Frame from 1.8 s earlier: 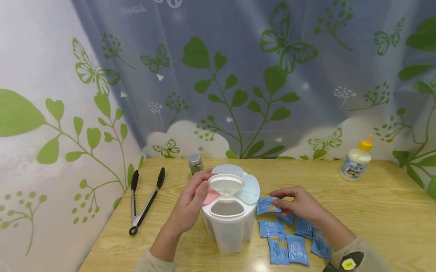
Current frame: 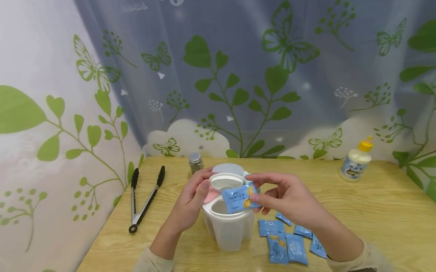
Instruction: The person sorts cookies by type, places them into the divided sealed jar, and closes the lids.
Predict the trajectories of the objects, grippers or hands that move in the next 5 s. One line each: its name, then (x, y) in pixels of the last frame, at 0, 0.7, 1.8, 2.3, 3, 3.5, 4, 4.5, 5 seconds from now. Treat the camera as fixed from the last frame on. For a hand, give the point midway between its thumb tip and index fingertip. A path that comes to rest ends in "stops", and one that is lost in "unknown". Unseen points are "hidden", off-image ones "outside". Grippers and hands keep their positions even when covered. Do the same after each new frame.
blue cookie packet: (285, 218) (285, 218) (285, 218) (285, 218) (285, 213) (285, 213) (284, 208) (287, 202) (288, 197)
right hand: (248, 187) (246, 187) (284, 190) (286, 196) (282, 203) (281, 204) (286, 199) (290, 194) (292, 190)

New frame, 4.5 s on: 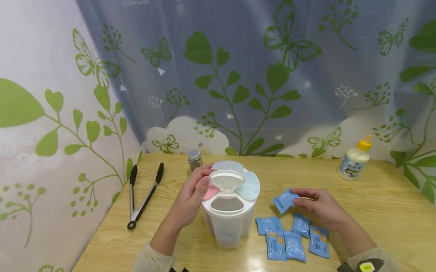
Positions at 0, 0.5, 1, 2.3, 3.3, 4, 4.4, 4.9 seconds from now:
blue cookie packet: (286, 200) (287, 195) (291, 192) (251, 189) (227, 208) hidden hidden hidden
right hand: (289, 192) (291, 188) (298, 185) (263, 184) (246, 184) (264, 183) (280, 189) (293, 197)

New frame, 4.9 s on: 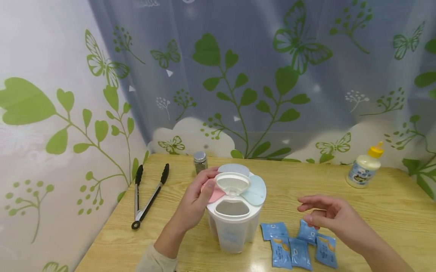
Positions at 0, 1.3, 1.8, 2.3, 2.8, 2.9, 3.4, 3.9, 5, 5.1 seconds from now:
blue cookie packet: (308, 232) (306, 232) (307, 230) (307, 223) (303, 218) (302, 216) (293, 210) (278, 203) (230, 213) hidden
right hand: (300, 203) (297, 224) (298, 217) (299, 209) (295, 202) (294, 200) (288, 195) (275, 190) (244, 195) (244, 195)

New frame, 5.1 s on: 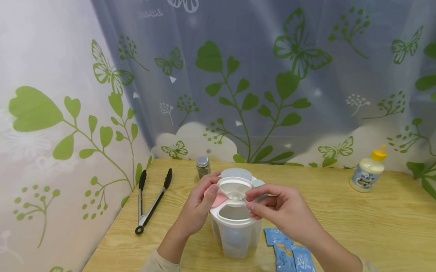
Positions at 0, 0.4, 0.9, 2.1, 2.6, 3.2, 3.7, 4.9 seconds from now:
blue cookie packet: (334, 259) (334, 259) (334, 259) (334, 259) (334, 259) (328, 255) (326, 253) (311, 234)
right hand: (247, 199) (253, 197) (273, 200) unknown

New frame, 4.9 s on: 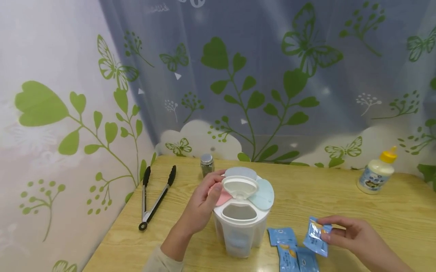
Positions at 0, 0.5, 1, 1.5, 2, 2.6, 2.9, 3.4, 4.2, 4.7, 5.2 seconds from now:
blue cookie packet: (317, 236) (309, 225) (294, 216) (264, 197) (249, 200) hidden hidden hidden hidden hidden hidden
right hand: (316, 223) (309, 212) (294, 204) (268, 189) (253, 195) (253, 201) (260, 201) (280, 209) (295, 226) (299, 242) (300, 248)

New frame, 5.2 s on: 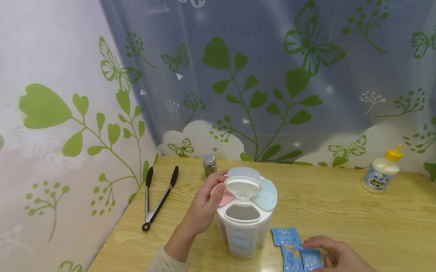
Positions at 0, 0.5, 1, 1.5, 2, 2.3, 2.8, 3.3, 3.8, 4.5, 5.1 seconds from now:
blue cookie packet: (311, 259) (311, 256) (313, 256) (312, 251) (305, 238) (301, 230) (283, 210) (257, 196) (242, 203) (238, 215) (238, 215)
right hand: (304, 249) (304, 249) (308, 244) (307, 236) (302, 224) (298, 216) (282, 199) (258, 187) (250, 196) (254, 201) (272, 205)

